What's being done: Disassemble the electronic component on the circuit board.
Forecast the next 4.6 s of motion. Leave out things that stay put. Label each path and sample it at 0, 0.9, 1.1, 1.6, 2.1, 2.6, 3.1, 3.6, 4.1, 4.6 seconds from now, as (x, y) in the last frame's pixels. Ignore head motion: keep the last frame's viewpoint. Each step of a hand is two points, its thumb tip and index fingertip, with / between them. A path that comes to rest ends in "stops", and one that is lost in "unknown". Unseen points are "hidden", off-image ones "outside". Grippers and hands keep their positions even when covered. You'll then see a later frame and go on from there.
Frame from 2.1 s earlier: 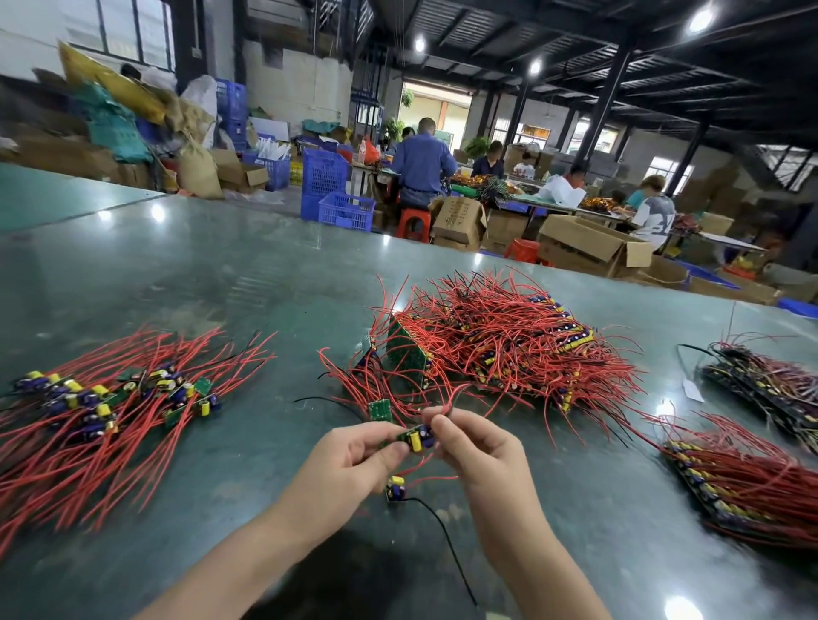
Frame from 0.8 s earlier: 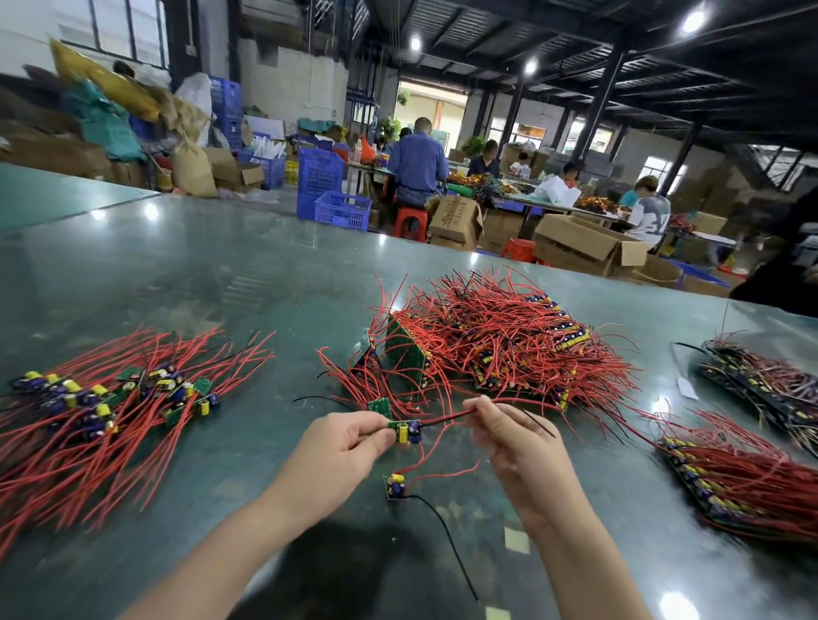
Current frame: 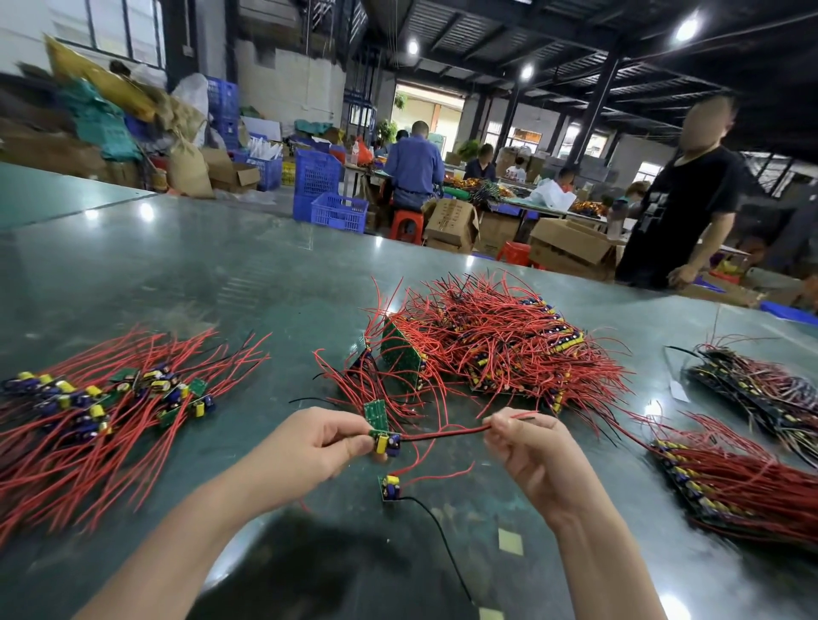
small circuit module with red and black wires: (386, 444) (430, 422) (441, 420) (468, 410) (467, 411) (402, 417) (382, 425) (231, 342) hidden hidden
small circuit module with red and black wires: (390, 487) (390, 487) (390, 487) (390, 487) (390, 487) (390, 487) (390, 487) (390, 487) (389, 483) (400, 446)
left hand: (373, 437)/(394, 454) (400, 430)/(410, 460) (390, 431)/(405, 463) (368, 424)/(354, 459) (358, 420)/(353, 378) (388, 425)/(388, 422) (378, 429)/(365, 433) (213, 350)/(212, 349) (339, 420)/(340, 404) (408, 461)/(404, 447)
right hand: (482, 435)/(488, 430) (418, 420)/(398, 402) (417, 426)/(412, 415) (438, 412)/(431, 405) (440, 410)/(433, 403) (440, 408)/(418, 388) (521, 382)/(479, 391) (513, 392)/(478, 396) (439, 486)/(397, 470) (415, 437)/(415, 425)

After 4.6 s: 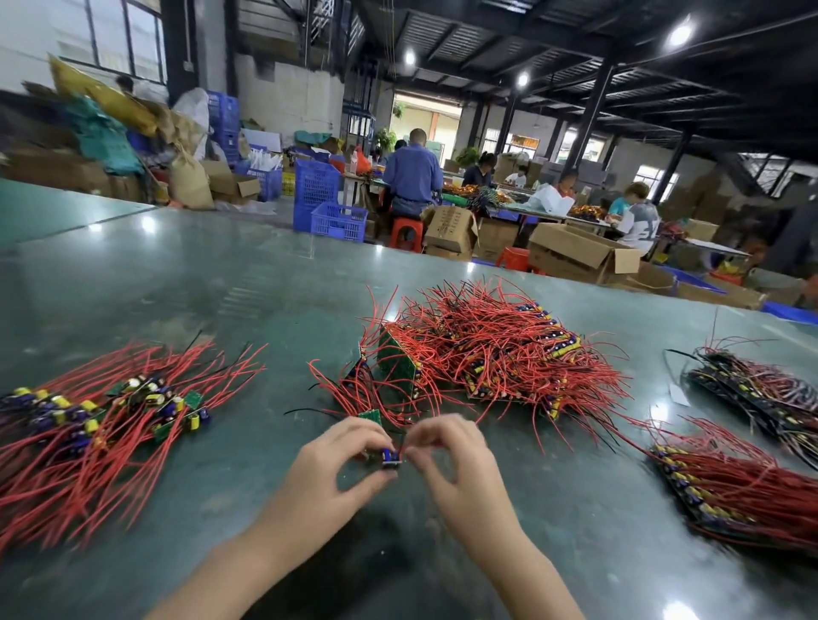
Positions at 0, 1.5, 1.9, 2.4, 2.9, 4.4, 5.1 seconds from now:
small circuit module with red and black wires: (390, 458) (376, 436) (375, 450) (406, 497) (396, 472) (485, 414) (442, 437)
left hand: (399, 472)/(395, 458) (372, 430)/(375, 430) (380, 462)/(374, 445) (413, 524)/(400, 504) (407, 480)/(392, 457) (417, 478)/(365, 520) (464, 520)/(452, 526)
right hand: (407, 447)/(407, 435) (421, 443)/(411, 437) (478, 405)/(464, 404) (505, 401)/(491, 400) (392, 454)/(387, 452) (492, 397)/(488, 402) (438, 420)/(438, 422)

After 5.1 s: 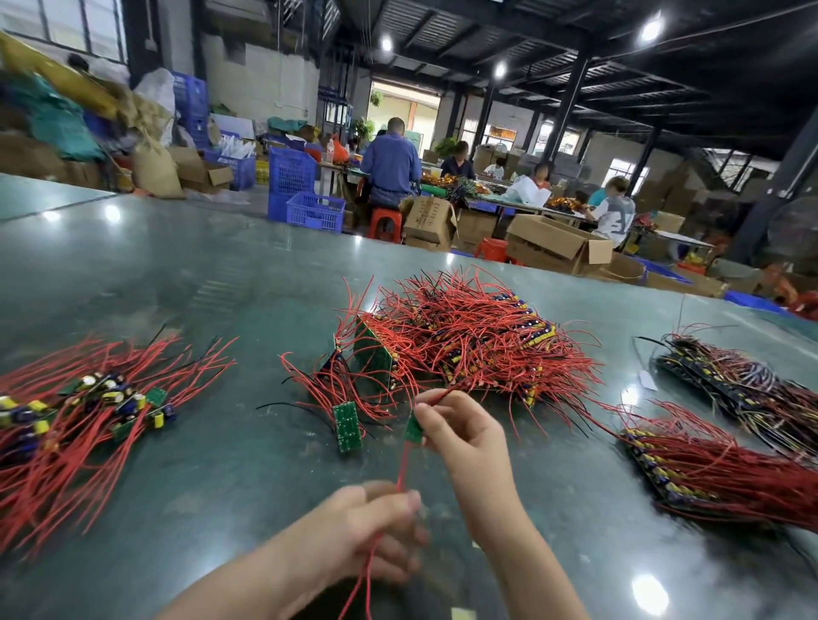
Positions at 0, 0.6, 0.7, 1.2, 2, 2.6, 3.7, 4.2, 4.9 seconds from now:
small circuit module with red and black wires: (415, 427) (421, 426) (420, 426) (469, 407) (407, 429) (373, 445) (424, 426) (407, 404) (356, 410)
left hand: (438, 509)/(427, 516) (389, 474)/(398, 503) (389, 471)/(392, 500) (398, 488)/(382, 517) (398, 481)/(418, 484) (381, 457)/(399, 450) (378, 463)/(376, 475) (340, 408)/(270, 458) (261, 397)/(210, 443)
right hand: (412, 410)/(412, 412) (426, 407)/(414, 404) (426, 407)/(412, 407) (478, 391)/(470, 387) (408, 408)/(400, 404) (376, 446)/(374, 441) (432, 401)/(435, 413) (490, 388)/(480, 395) (488, 386)/(487, 402)

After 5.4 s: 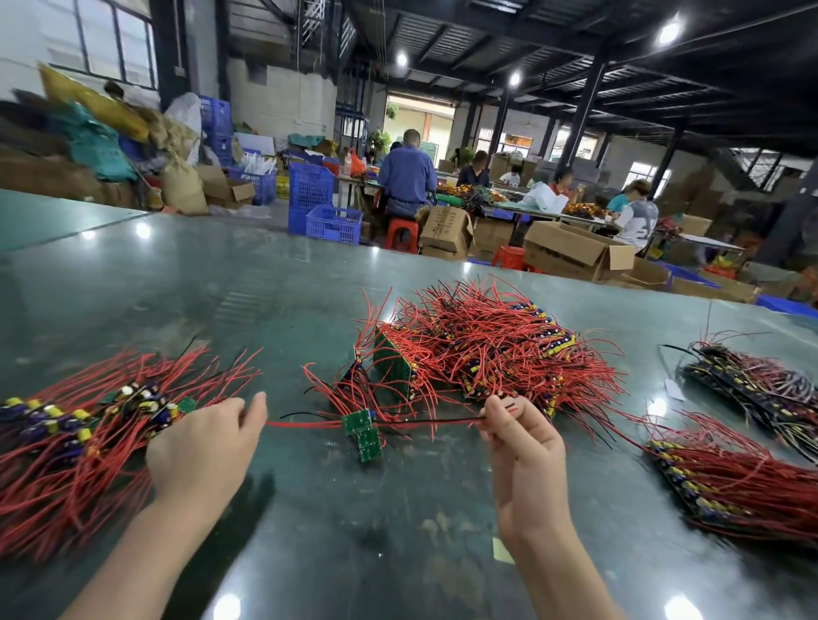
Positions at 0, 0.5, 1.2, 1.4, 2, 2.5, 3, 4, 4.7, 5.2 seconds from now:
small circuit module with red and black wires: (358, 421) (362, 409) (412, 411) (389, 414) (374, 441) (333, 420) (128, 396) hidden hidden hidden
green circuit board with red wires: (368, 444) (368, 444) (368, 444) (368, 444) (368, 444) (368, 444) (368, 444) (378, 438) (413, 437) (409, 439)
left hand: (254, 384)/(236, 435) (260, 379)/(228, 420) (288, 431)/(288, 434) (275, 425)/(275, 432) (369, 448)/(370, 401) (333, 433)/(340, 438) (113, 440)/(91, 420) (372, 427)/(372, 413) (400, 444)/(403, 436) (405, 441)/(410, 423)
right hand: (490, 405)/(496, 426) (500, 399)/(506, 420) (534, 387)/(536, 410) (507, 390)/(516, 418) (476, 405)/(474, 415) (503, 390)/(484, 378) (490, 397)/(470, 390) (427, 443)/(414, 446) (419, 439)/(415, 413) (413, 443)/(408, 428)

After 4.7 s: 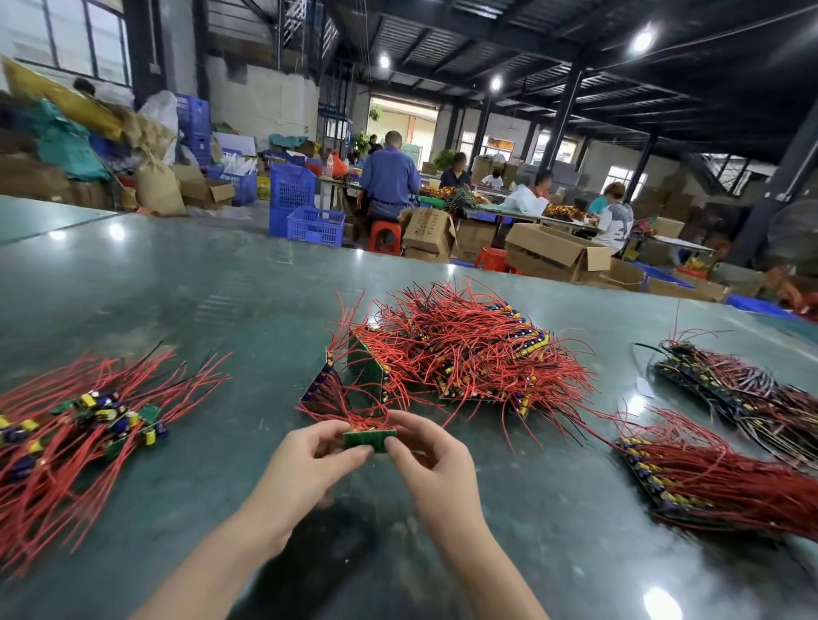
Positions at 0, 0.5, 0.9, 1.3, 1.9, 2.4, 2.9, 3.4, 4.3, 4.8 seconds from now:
green circuit board with red wires: (371, 441) (367, 443) (416, 420) (382, 440) (370, 445) (366, 444) (360, 439) (354, 438) (292, 440) (349, 452)
small circuit board piece with red and black wires: hidden hidden (318, 425) (307, 431) (285, 442) (262, 455) stops
left hand: (366, 448)/(370, 440) (372, 445)/(375, 427) (330, 418)/(329, 424) (350, 438)/(347, 419) (381, 457)/(385, 407) (380, 460)/(377, 399) (360, 443)/(369, 427) (356, 444)/(362, 435) (343, 441)/(298, 456) (354, 456)/(362, 456)
right hand: (386, 442)/(381, 416) (380, 447)/(373, 432) (412, 430)/(411, 416) (384, 437)/(385, 431) (374, 449)/(375, 432) (378, 441)/(400, 404) (364, 452)/(369, 448) (372, 454)/(372, 441) (487, 391)/(474, 382) (366, 445)/(353, 436)

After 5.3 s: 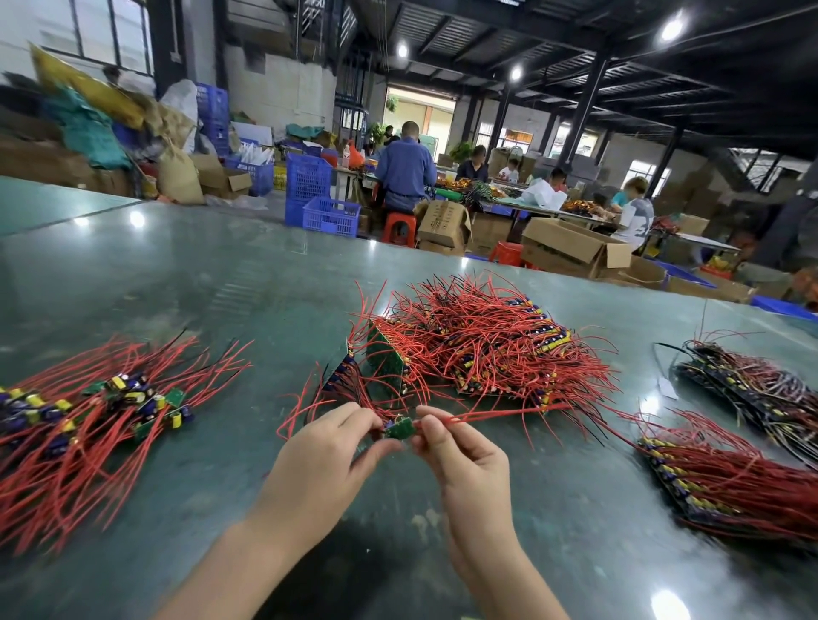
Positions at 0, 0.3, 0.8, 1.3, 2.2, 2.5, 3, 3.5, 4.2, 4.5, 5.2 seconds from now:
green circuit board with red wires: (400, 428) (397, 433) (403, 431) (407, 443) (394, 446) (398, 436) (397, 422) (392, 420) hidden hidden hidden
left hand: (407, 438)/(379, 440) (398, 444)/(368, 460) (389, 437)/(404, 446) (424, 469)/(392, 465) (404, 462)/(404, 436) (405, 439)/(399, 446) (392, 427)/(400, 417) (379, 430)/(388, 401) (388, 420)/(375, 426) (388, 419)/(373, 426) (371, 424)/(360, 442)
right hand: (422, 425)/(411, 410) (420, 425)/(410, 411) (408, 428)/(411, 417) (414, 431)/(414, 431) (401, 429)/(394, 431) (403, 431)/(398, 431) (402, 430)/(400, 426) (401, 429)/(393, 432) (426, 414)/(413, 430) (443, 407)/(414, 413) (495, 394)/(458, 396)

